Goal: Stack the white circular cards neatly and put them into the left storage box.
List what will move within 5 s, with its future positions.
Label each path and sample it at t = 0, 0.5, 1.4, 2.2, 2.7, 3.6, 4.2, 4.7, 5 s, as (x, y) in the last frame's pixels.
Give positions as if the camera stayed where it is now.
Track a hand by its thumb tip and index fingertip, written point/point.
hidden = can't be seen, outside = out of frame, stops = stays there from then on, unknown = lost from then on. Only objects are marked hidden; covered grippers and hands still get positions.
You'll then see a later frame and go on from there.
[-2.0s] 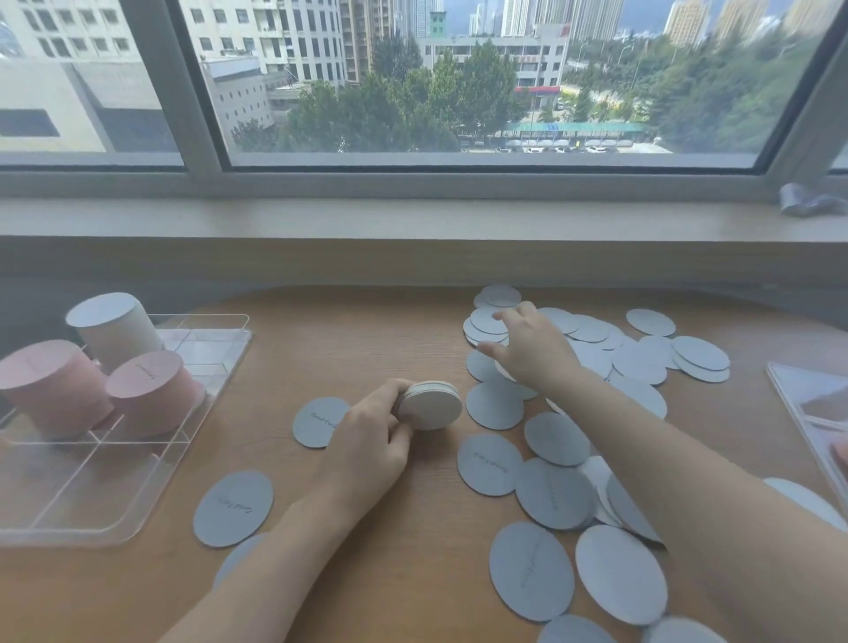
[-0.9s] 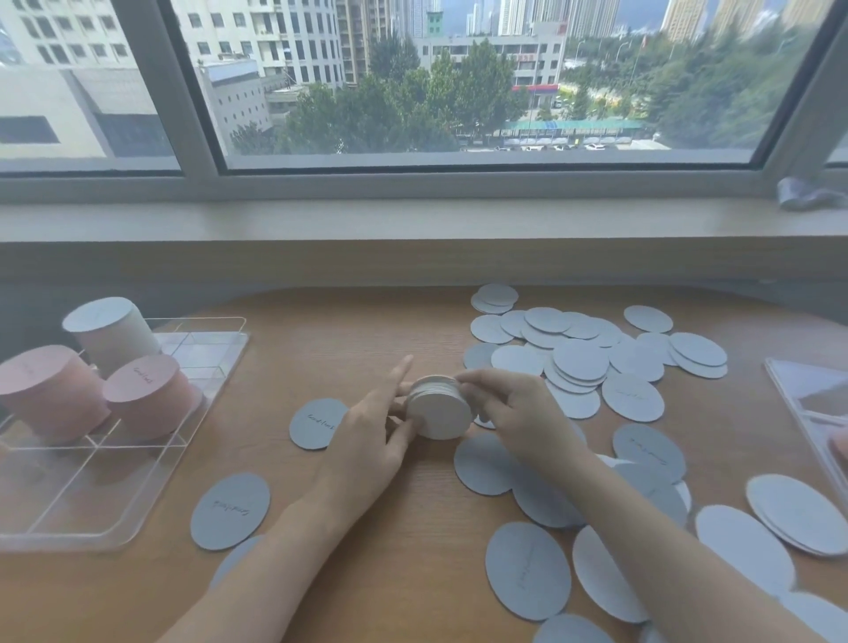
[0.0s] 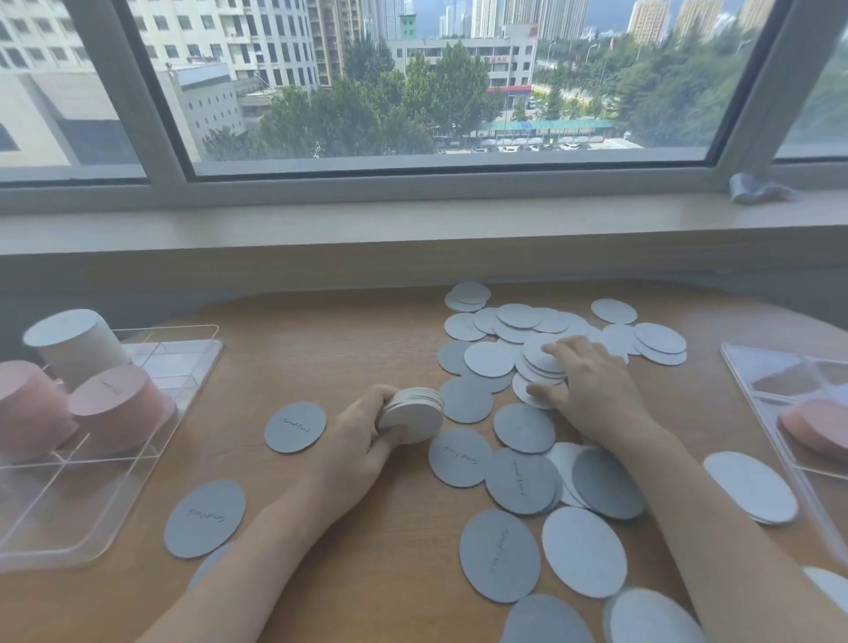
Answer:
white circular card: (533, 391) (533, 391) (533, 391) (533, 391) (533, 391) (542, 364) (547, 351) (426, 389) hidden
left hand: (403, 428)/(410, 408) (407, 429)/(414, 407) (416, 432)/(419, 383) (418, 434)/(417, 403) (419, 434)/(420, 403) (411, 433)/(419, 372) (414, 435)/(419, 386) (413, 436)/(419, 385) (426, 433)/(406, 367)
right hand: (531, 381)/(546, 347) (570, 340)/(572, 346) (437, 409)/(419, 372) (497, 380)/(500, 358) (536, 339)/(531, 355) (469, 378)/(469, 333) (566, 345)/(570, 363) (447, 389)/(430, 376) (419, 430)/(427, 360)

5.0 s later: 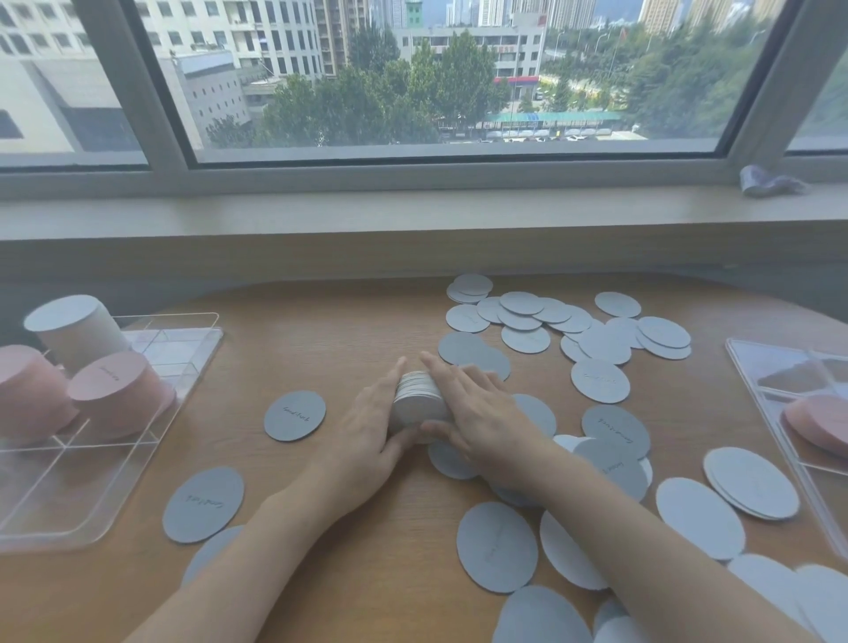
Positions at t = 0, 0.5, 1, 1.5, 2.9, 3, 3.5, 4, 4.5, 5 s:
small bunch of white circular cards: (521, 304) (521, 304) (518, 300) (446, 358) hidden hidden hidden hidden hidden hidden
small bunch of white circular cards: (604, 343) (604, 343) (604, 343) (604, 343) (591, 352) (591, 352) (572, 334) (453, 350) (441, 350) (444, 384)
left hand: (422, 423)/(404, 357) (412, 420)/(414, 382) (405, 419)/(406, 384) (405, 421)/(406, 377) (404, 423)/(413, 370) (407, 423)/(413, 371) (409, 422)/(413, 370) (410, 425)/(410, 364) (414, 423)/(396, 351) (412, 425)/(408, 370)
right hand: (416, 419)/(425, 350) (524, 313)/(537, 293) (568, 310)/(553, 311) (477, 354)/(481, 373) (557, 348)/(584, 325) (565, 354)/(598, 336) (607, 348)/(606, 352) (473, 355)/(464, 360) (451, 369)/(436, 360) (454, 363)/(432, 354)

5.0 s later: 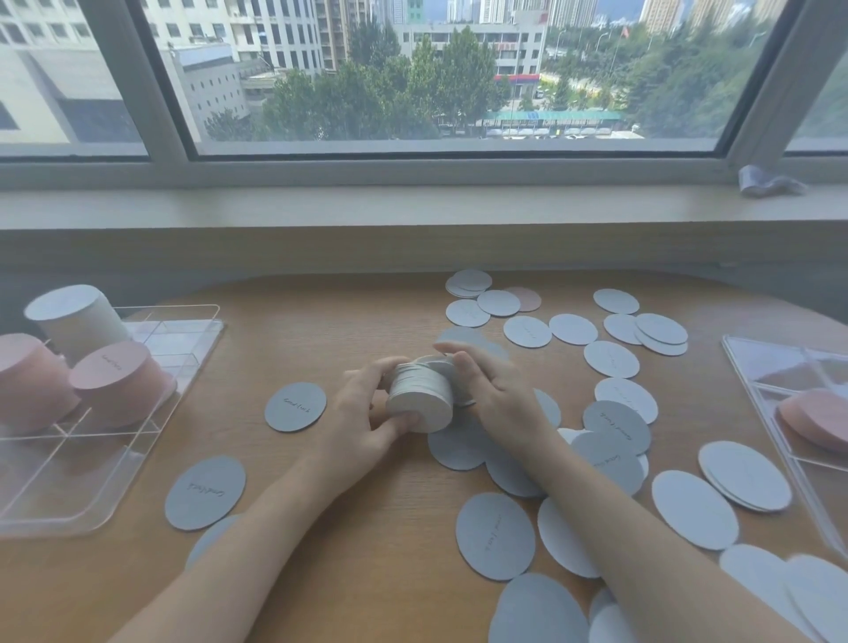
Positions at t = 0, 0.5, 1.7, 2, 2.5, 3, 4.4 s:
stack of white circular cards: (421, 396) (419, 390) (413, 389) (412, 389) (410, 389) (396, 379) (402, 382)
white circular card: (466, 313) (466, 313) (466, 313) (449, 308) (433, 302) hidden hidden
white circular card: (498, 302) (498, 302) hidden hidden (442, 299) hidden hidden
small bunch of white circular cards: (469, 282) (469, 282) (469, 282) (469, 282) (469, 282) (469, 282) (438, 289)
left hand: (415, 416)/(411, 362) (419, 413)/(407, 345) (410, 409)/(400, 360) (409, 407)/(397, 359) (407, 408)/(396, 360) (403, 394)/(372, 336) (399, 409)/(385, 353)
right hand: (457, 355)/(435, 347) (402, 403)/(417, 339) (442, 312)/(474, 303) (455, 307)/(469, 312) (458, 287)/(443, 287) (390, 384)/(395, 330) (460, 278)/(452, 282)

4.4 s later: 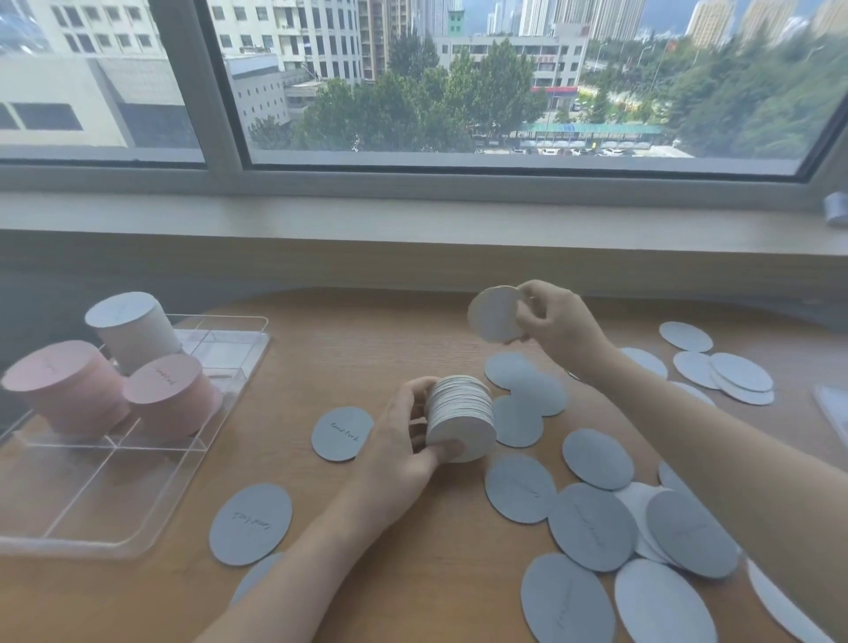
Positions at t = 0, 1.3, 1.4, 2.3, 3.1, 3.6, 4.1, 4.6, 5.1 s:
stack of white circular cards: (461, 418) (483, 495) (485, 495) (477, 488) (473, 487) (480, 497) (481, 511) (482, 507) (488, 518)
white circular card: (693, 394) (693, 394) (693, 394) (652, 378) (591, 358) (581, 390) hidden hidden hidden
white circular card: (644, 363) (644, 363) (644, 363) (639, 364) (592, 363) (579, 387) hidden hidden hidden
white circular card: (594, 366) (594, 366) (594, 366) (594, 366) (577, 365) (582, 391) hidden hidden hidden
left hand: (455, 446)/(445, 385) (487, 530)/(474, 437) (486, 529)/(478, 446) (476, 518)/(471, 446) (479, 520)/(469, 442) (479, 528)/(471, 458) (500, 555)/(474, 437) (496, 544)/(476, 427) (485, 549)/(485, 466)
right hand: (523, 304)/(513, 308) (509, 462)/(489, 402) (557, 397)/(557, 367) (639, 377)/(648, 339) (583, 378)/(592, 348) (574, 385)/(574, 362) (486, 477)/(464, 424) (472, 511)/(471, 409) (685, 440)/(646, 405)

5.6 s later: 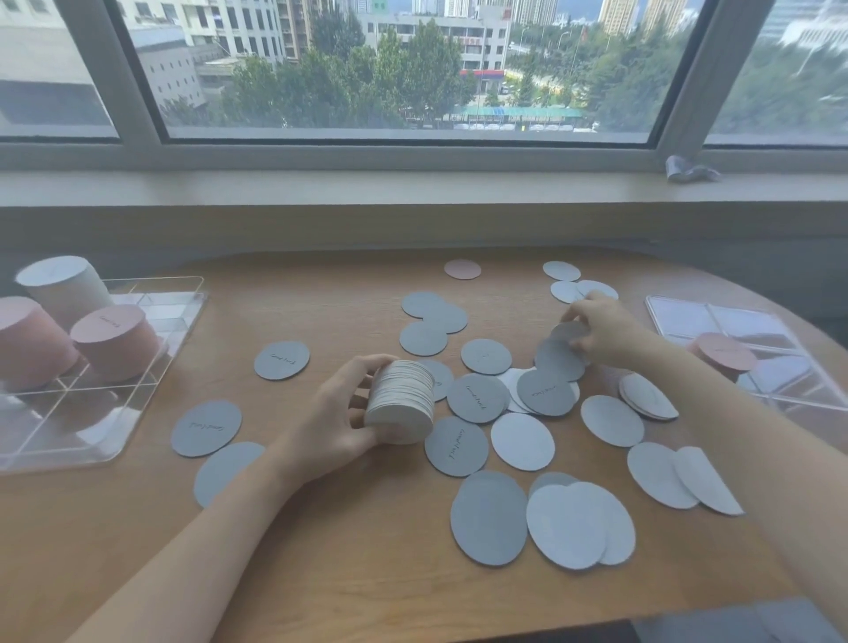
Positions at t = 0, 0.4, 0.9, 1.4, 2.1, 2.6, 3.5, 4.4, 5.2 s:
white circular card: (571, 333) (547, 303) hidden hidden hidden hidden hidden hidden hidden
gray circular card: (546, 391) (546, 391) (546, 391) (546, 391) (580, 387) (597, 396) stops
small bunch of white circular cards: (513, 386) (513, 386) (513, 386) (513, 386) (513, 386) (539, 394) (527, 391) (434, 334) hidden
gray circular card: (477, 398) (477, 398) (477, 398) (477, 398) (477, 398) (477, 398) (468, 403) (459, 443) (459, 443)
left hand: (403, 428)/(397, 362) (403, 429)/(399, 360) (414, 429)/(387, 341) (424, 437)/(408, 352) (419, 441)/(407, 355) (415, 438)/(409, 356) (420, 439)/(411, 358) (421, 442)/(402, 342) (421, 437)/(394, 332)
right hand: (575, 345)/(565, 326) (560, 298)/(557, 296) (401, 401)/(409, 353) (432, 398)/(430, 347) (574, 395)/(553, 362) (540, 418)/(518, 365) (543, 378)/(527, 366) (453, 348)/(441, 336) (407, 349)/(392, 341)

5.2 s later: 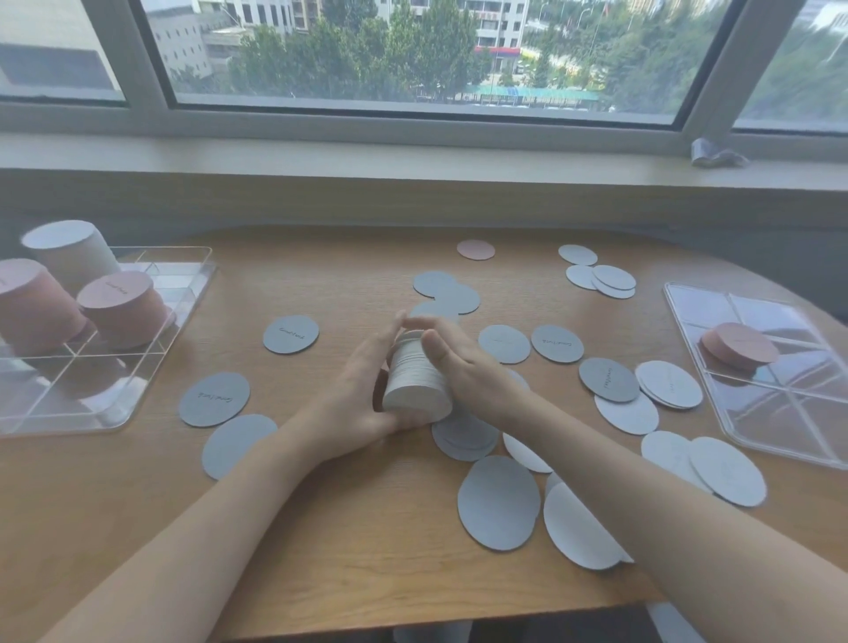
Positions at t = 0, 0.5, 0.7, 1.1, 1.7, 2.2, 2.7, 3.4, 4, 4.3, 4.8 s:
stack of white circular cards: (417, 378) (424, 381) (435, 382) (466, 407) (462, 408) (469, 409) (466, 408) (465, 410) (465, 408) (460, 391) (463, 381)
white circular card: (526, 453) (526, 453) (557, 455) (595, 406) hidden hidden hidden hidden hidden hidden hidden
small bunch of white circular cards: (580, 529) (580, 529) (580, 529) (580, 529) (580, 529) (615, 544) (628, 569) (499, 364) hidden hidden hidden
left hand: (431, 416)/(406, 309) (432, 416)/(413, 316) (437, 418)/(421, 316) (466, 443)/(463, 344) (470, 448)/(462, 344) (472, 452)/(465, 347) (471, 451)/(466, 347) (467, 452)/(449, 345) (486, 452)/(445, 341) (481, 426)/(442, 322) (488, 424)/(460, 321)
right hand: (421, 325)/(404, 318) (507, 418)/(517, 386) (526, 455)/(537, 411) (561, 379)/(581, 367) (480, 393)/(469, 335) (594, 554)/(576, 511) (629, 588)/(625, 560) (512, 339)/(512, 340) (489, 364)/(467, 377) (479, 338)/(448, 333) (468, 363)/(459, 320)

